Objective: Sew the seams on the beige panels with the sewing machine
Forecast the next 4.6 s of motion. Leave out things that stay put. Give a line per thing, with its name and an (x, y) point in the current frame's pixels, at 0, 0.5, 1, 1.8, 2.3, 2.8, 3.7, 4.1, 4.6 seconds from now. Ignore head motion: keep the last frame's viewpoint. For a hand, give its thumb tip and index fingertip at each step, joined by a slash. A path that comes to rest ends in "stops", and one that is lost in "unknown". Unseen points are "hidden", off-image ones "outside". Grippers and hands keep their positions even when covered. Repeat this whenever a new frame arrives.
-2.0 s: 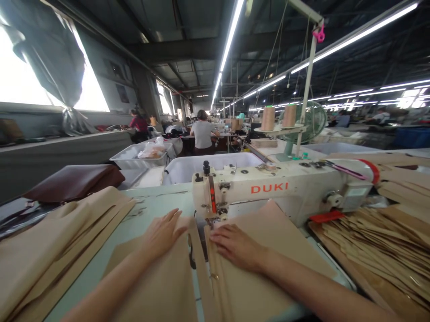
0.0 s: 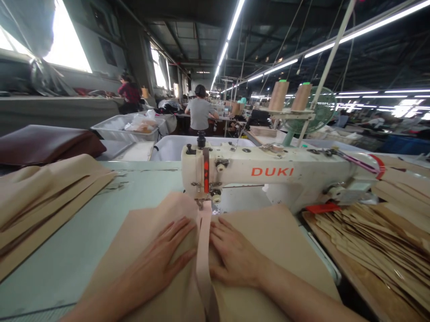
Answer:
beige panel with slit: (158, 259) (158, 268) (154, 262) (151, 262) (151, 255) (161, 240) (156, 251) (157, 241) (157, 246)
left hand: (192, 252)/(194, 225) (194, 253)/(198, 225) (193, 258)/(198, 228) (192, 250)/(203, 228) (194, 257)/(203, 230) (191, 257)/(202, 231) (195, 253)/(203, 227) (190, 255)/(200, 230) (196, 254)/(204, 228)
right hand: (205, 268)/(197, 234) (206, 257)/(199, 246) (207, 255)/(195, 237) (205, 255)/(196, 239) (207, 254)/(198, 242) (203, 253)/(202, 245) (212, 249)/(203, 250) (203, 257)/(199, 247) (210, 232)/(203, 226)

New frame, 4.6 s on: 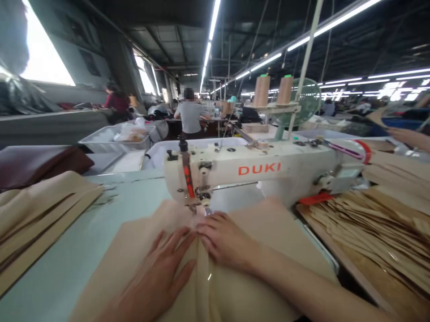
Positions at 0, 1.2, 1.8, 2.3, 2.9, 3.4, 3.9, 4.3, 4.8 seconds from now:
beige panel with slit: (148, 259) (152, 233) (148, 271) outside (110, 306) (103, 321) (140, 314) (143, 305) (145, 293)
beige lining panel with zipper: (262, 255) (252, 224) (261, 251) (260, 257) (265, 264) (256, 258) (264, 252) (262, 248) (260, 249)
left hand: (191, 261)/(198, 234) (191, 245)/(195, 215) (175, 319)/(175, 273) outside outside outside outside outside outside
right hand: (203, 237)/(196, 232) (203, 226)/(197, 223) (236, 237)/(225, 228) outside outside outside outside outside (211, 293)/(195, 279)

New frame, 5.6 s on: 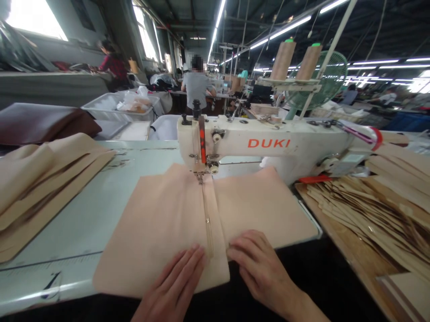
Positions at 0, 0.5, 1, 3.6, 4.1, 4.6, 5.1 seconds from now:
beige panel with slit: (165, 228) (169, 226) (169, 231) (165, 190) (169, 193) (164, 193) (162, 183)
beige lining panel with zipper: (259, 210) (266, 216) (268, 214) (250, 185) (250, 185) (250, 186) (246, 179)
left hand: (181, 282)/(209, 261) (194, 266)/(204, 247) (191, 283)/(209, 254) unknown
right hand: (246, 260)/(229, 257) (217, 265)/(214, 259) (221, 267)/(217, 271) (208, 201)/(197, 195) (206, 187)/(208, 185) (208, 181)/(206, 181) (212, 187)/(202, 186)

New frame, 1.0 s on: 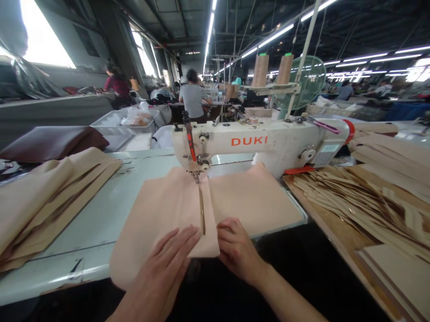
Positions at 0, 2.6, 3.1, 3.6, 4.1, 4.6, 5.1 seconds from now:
beige panel with slit: (168, 219) (164, 189) (168, 192) (164, 192) (162, 183) (164, 179) (163, 175)
beige lining panel with zipper: (252, 201) (238, 180) (240, 181) (240, 181) (235, 175) (234, 170) (235, 169)
right hand: (213, 248)/(209, 251) (203, 196)/(193, 192) (201, 186)/(203, 184) (203, 180)/(201, 180) (206, 185)/(197, 184) (205, 184)/(199, 185) (206, 182)/(203, 184)

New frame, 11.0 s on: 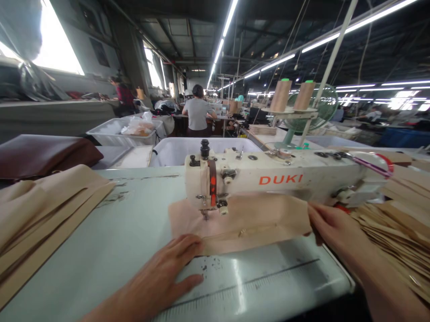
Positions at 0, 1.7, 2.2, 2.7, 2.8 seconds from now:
beige panel with slit: (232, 224) hidden (225, 212) stops
beige lining panel with zipper: (265, 217) hidden (256, 206) stops
beige zipper strip: hidden hidden hidden (386, 308) (334, 297)

